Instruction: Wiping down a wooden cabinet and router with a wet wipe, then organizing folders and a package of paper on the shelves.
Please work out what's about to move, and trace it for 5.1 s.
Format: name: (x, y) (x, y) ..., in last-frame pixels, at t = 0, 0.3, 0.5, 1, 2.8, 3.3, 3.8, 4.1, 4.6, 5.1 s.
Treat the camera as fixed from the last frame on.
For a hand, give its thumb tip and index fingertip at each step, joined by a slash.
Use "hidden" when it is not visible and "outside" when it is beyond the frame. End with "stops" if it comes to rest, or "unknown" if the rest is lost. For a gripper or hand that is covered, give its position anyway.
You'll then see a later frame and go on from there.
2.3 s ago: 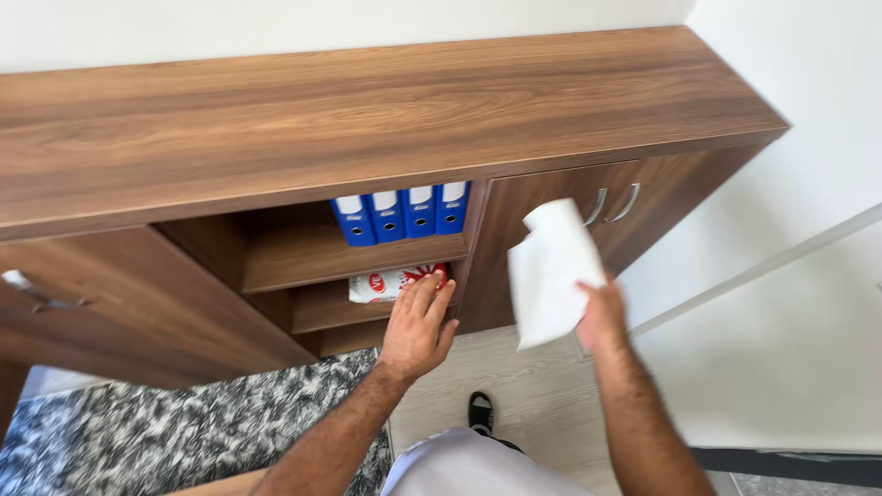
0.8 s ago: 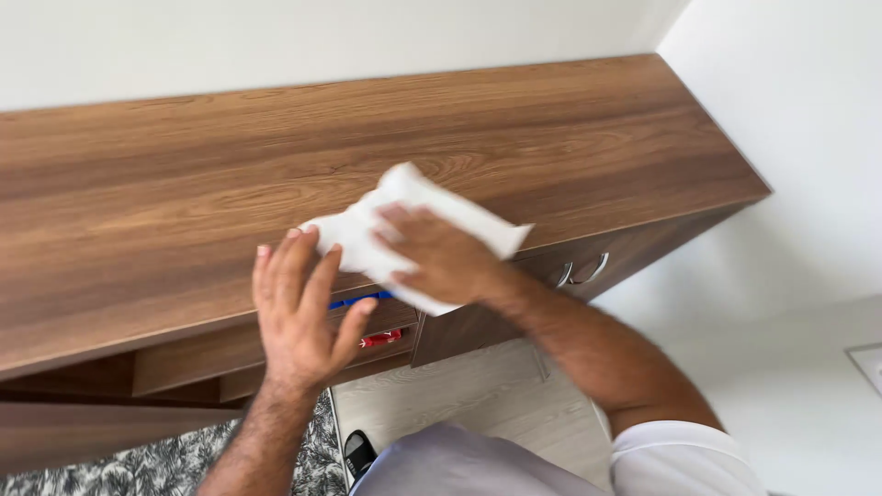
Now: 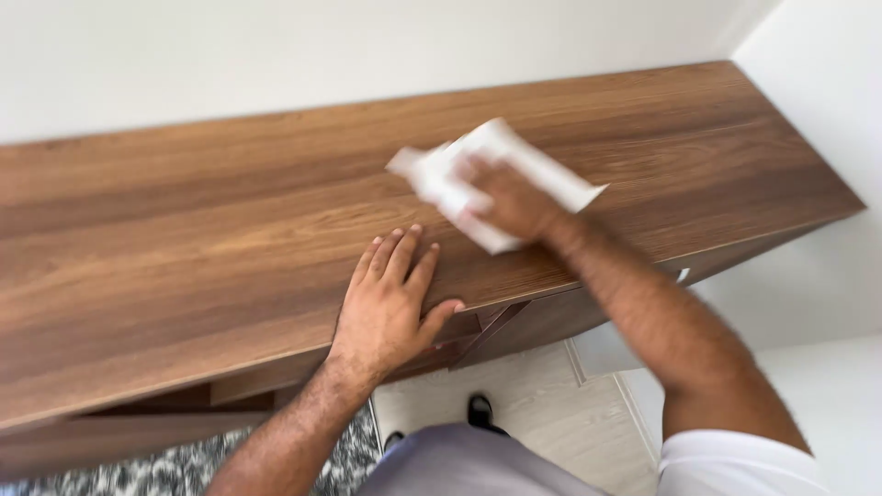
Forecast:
white wet wipe: (493, 182) (572, 121) (444, 148) (663, 106) (548, 221) (453, 258) (331, 305) (241, 340) (222, 137) outside
left hand: (458, 301)/(430, 245) (467, 306)/(427, 252) (472, 298)/(428, 237) (590, 276)/(548, 207) (465, 353)/(438, 318) outside outside outside outside outside
right hand: (473, 203)/(467, 159) (521, 114)/(554, 93) (414, 173)/(410, 132) (626, 112)/(622, 86) (520, 250)/(508, 201) unknown

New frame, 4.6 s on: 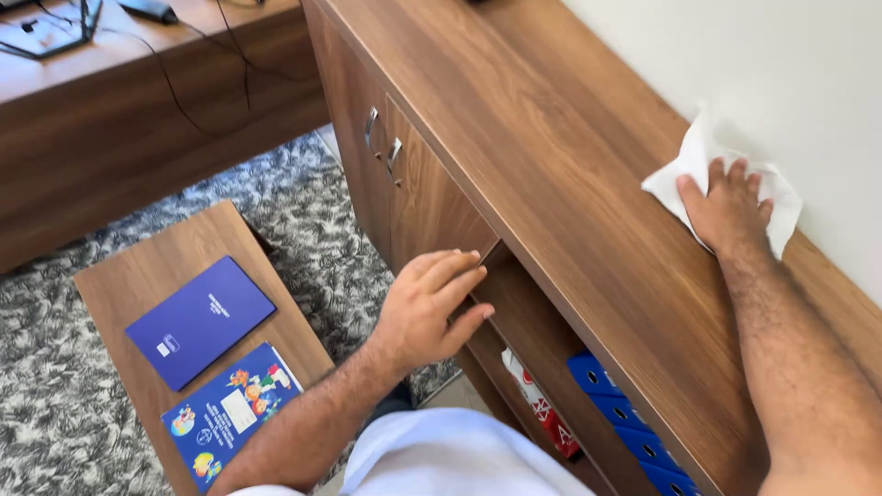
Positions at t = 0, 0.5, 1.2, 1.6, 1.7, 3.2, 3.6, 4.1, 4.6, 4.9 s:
white wet wipe: (725, 186) (488, 140) (571, 70) (457, 77) (492, 61) outside (405, 40) (546, 114) (570, 6) outside
left hand: (488, 313)/(481, 273) (438, 213)/(434, 172) (385, 192)/(378, 161) (396, 166)/(391, 130) (402, 161)/(395, 126) (286, 38)/(275, 7) (297, 1)/outside outside outside outside
right hand: (673, 183)/(709, 159) (481, 160)/(474, 113) (539, 86)/(553, 51) (435, 106)/(428, 62) (458, 88)/(459, 46) (336, 1)/outside (388, 59)/(381, 21) (528, 123)/(526, 90) outside/(563, 8) outside

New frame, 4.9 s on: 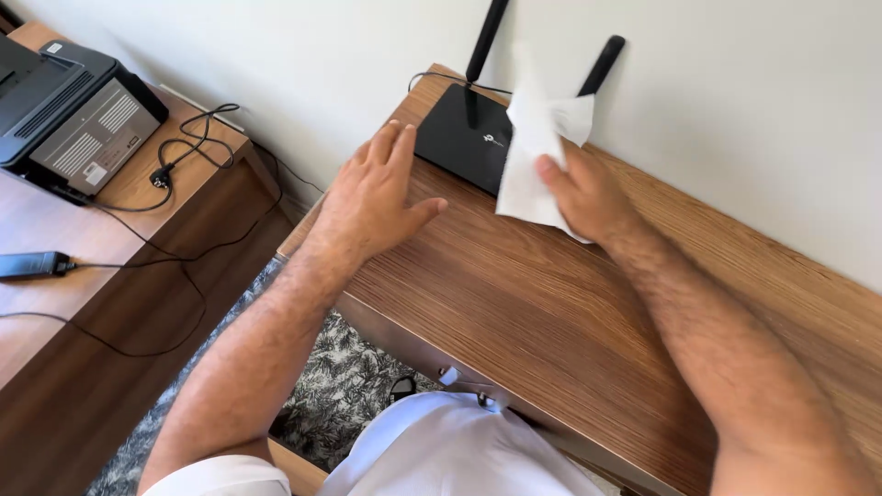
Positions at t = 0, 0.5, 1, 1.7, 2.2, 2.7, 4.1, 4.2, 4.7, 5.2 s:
white wet wipe: (543, 154) (500, 132) (449, 119) (513, 158) (445, 143) (444, 151) (459, 117) (478, 124) (458, 124) (536, 169)
left hand: (441, 205)/(405, 122) (440, 206)/(401, 126) (442, 214)/(390, 115) (445, 217)/(393, 129) (441, 195)/(369, 103) (437, 185)/(362, 103) (451, 206)/(399, 126) (452, 207)/(399, 126) stops
right hand: (547, 158)/(539, 148) (462, 144)/(481, 107) (406, 143)/(416, 102) (473, 172)/(496, 130) (413, 185)/(407, 134) (412, 190)/(413, 137) (430, 129)/(440, 92) (446, 140)/(455, 100) (427, 145)/(437, 103) (504, 178)/(525, 137)

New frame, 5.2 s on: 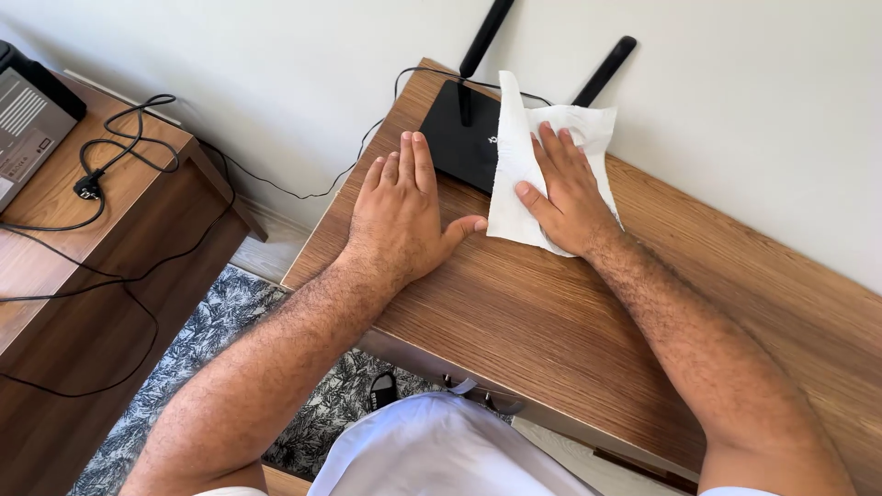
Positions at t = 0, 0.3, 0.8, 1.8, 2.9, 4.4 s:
white wet wipe: (549, 171) (493, 148) (532, 181) (512, 172) (530, 183) (620, 269)
right hand: (518, 183)/(532, 137) (456, 171)/(459, 119) (500, 202)/(496, 149) (484, 198)/(477, 141) (500, 215)/(494, 152) (599, 284)/(591, 239)

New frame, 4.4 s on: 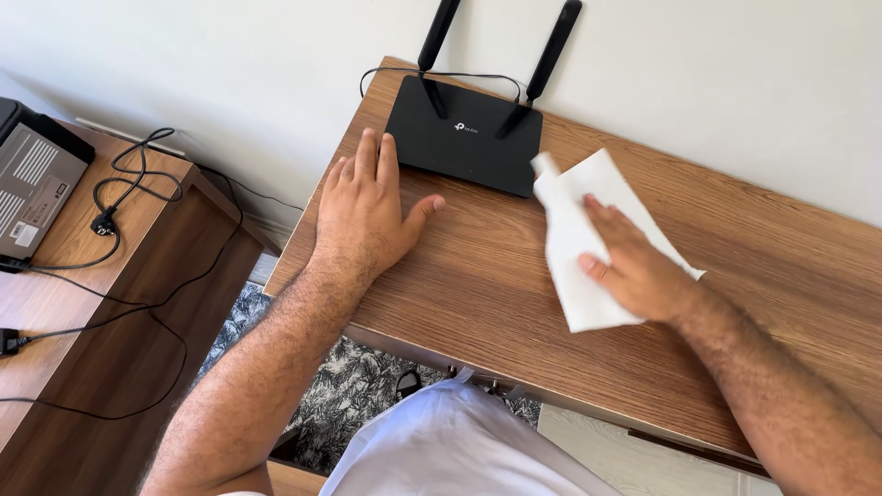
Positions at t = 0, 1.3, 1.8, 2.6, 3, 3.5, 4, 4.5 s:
white wet wipe: (604, 240) (709, 387) (738, 393) (595, 403) (621, 440) (577, 412) (534, 387) (600, 415)
left hand: (437, 199)/(382, 134) (543, 291)/(503, 229) (701, 391)/(700, 347) (634, 481)/(580, 456) (600, 493)/(563, 468) (634, 395)/(578, 388) (554, 368)/(498, 367) (640, 406)/(590, 403)
right hand: (581, 257)/(573, 213) (677, 415)/(668, 346) (693, 439)/(675, 397) (618, 451)/(581, 419) (635, 485)/(633, 460) outside outside outside

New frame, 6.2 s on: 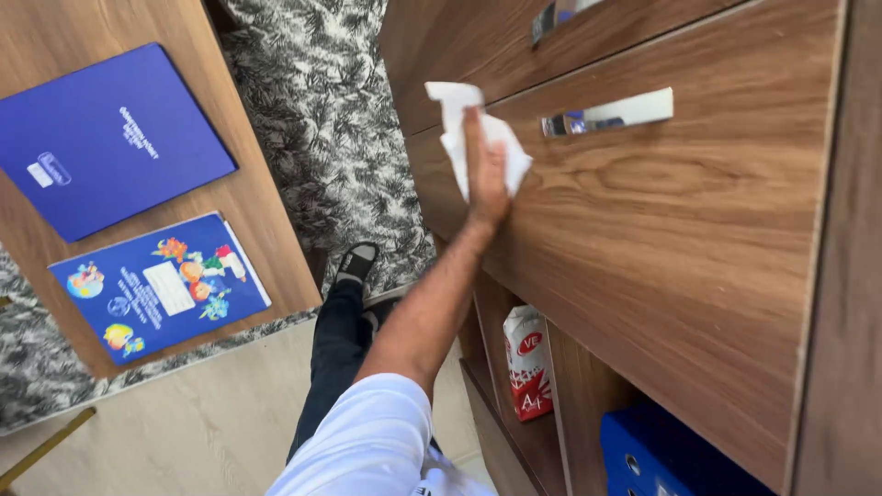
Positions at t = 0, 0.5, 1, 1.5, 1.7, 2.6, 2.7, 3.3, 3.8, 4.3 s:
white wet wipe: (480, 145) (471, 176) (497, 247) (468, 57) outside outside outside outside outside outside
left hand: (497, 144)/(473, 111) (491, 179)/(468, 151) (519, 259)/(496, 223) (444, 70)/(479, 46) outside outside outside outside outside outside

